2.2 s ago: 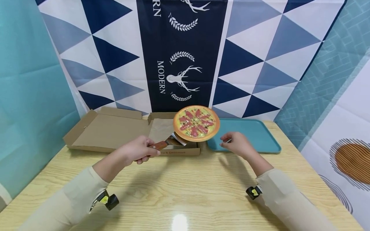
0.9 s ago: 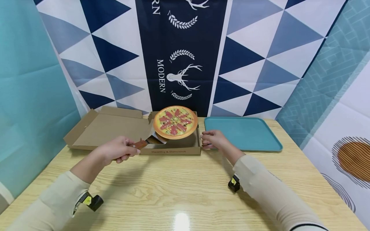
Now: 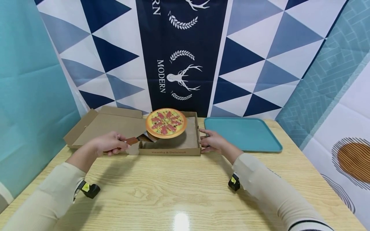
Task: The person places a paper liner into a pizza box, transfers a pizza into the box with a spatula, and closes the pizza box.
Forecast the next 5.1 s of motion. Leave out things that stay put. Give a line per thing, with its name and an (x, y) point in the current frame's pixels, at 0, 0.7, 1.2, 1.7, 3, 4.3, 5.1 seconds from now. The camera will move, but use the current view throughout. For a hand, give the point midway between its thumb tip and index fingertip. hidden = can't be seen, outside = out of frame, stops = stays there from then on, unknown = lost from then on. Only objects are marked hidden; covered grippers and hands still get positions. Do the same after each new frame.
round pizza: (166, 123) (168, 124) (171, 126) (172, 128) (173, 132) (173, 130) (174, 128)
metal spatula with wooden handle: (145, 136) (146, 136) (149, 136) (150, 136) (152, 140) (154, 132) (154, 125)
left hand: (133, 149) (134, 145) (137, 143) (140, 143) (141, 144) (143, 128) (148, 119)

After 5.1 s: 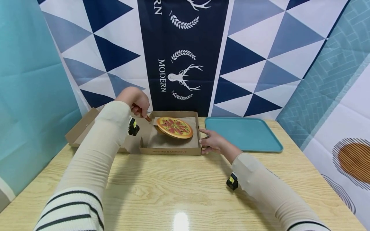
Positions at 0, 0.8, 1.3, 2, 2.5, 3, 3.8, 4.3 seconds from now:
metal spatula with wooden handle: (154, 124) (153, 126) (148, 130) (142, 130) (138, 132) (136, 132) (135, 131) (148, 128)
left hand: (149, 118) (147, 117) (140, 118) (134, 118) (130, 116) (125, 116) (111, 120) (123, 125)

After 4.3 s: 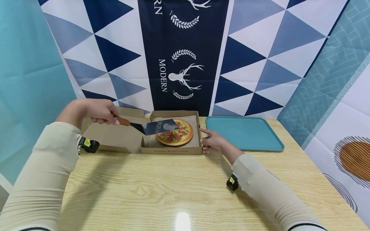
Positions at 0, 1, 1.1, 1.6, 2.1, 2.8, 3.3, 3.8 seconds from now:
metal spatula with wooden handle: (149, 128) (164, 135) (166, 136) (174, 138) (182, 140) (196, 141) (205, 138) (215, 141)
left hand: (125, 125) (145, 140) (147, 141) (157, 145) (162, 149) (170, 149) (184, 149) (198, 155)
right hand: (207, 135) (207, 135) (207, 135) (208, 137) (217, 136) (234, 138) (248, 136) (263, 136)

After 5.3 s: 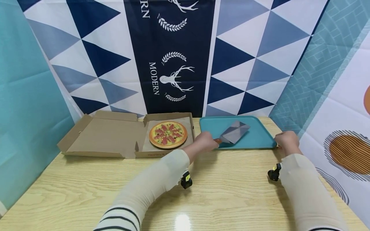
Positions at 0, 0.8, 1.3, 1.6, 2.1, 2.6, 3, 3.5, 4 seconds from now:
metal spatula with wooden handle: (231, 135) (245, 134) (246, 134) (246, 134) (241, 134) stops
left hand: (221, 145) (238, 142) (247, 139) (250, 139) (248, 143) (239, 151) (236, 148) (223, 142) (203, 142)

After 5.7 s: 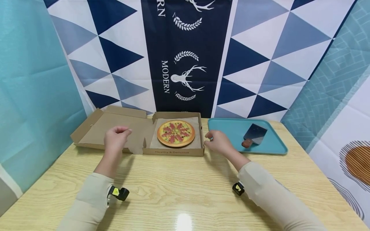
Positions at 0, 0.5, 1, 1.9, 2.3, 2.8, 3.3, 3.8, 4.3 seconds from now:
round pizza: (176, 133) (176, 133) (176, 133) (176, 134) (176, 135) (175, 136) (174, 138) (174, 140) (173, 143)
right hand: (211, 139) (210, 138) (209, 139) (209, 139) (209, 141) (208, 143) (207, 147) (205, 152) (203, 158)

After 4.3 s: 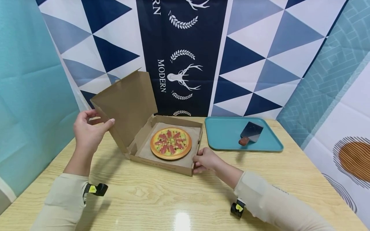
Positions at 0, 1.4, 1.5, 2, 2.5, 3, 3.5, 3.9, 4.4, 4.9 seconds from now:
cardboard pizza box: (145, 130) (149, 128) (148, 128) (148, 129) (148, 129) (151, 129) (154, 128) (155, 127) (160, 127) (165, 126)
left hand: (112, 115) (120, 109) (119, 109) (118, 109) (118, 108) (121, 108) (123, 106) (126, 104) (131, 101) (139, 99)
right hand: (201, 158) (189, 169) (193, 166) (212, 132) (209, 131) (210, 136) (212, 139) (213, 143) (213, 147) (215, 151)

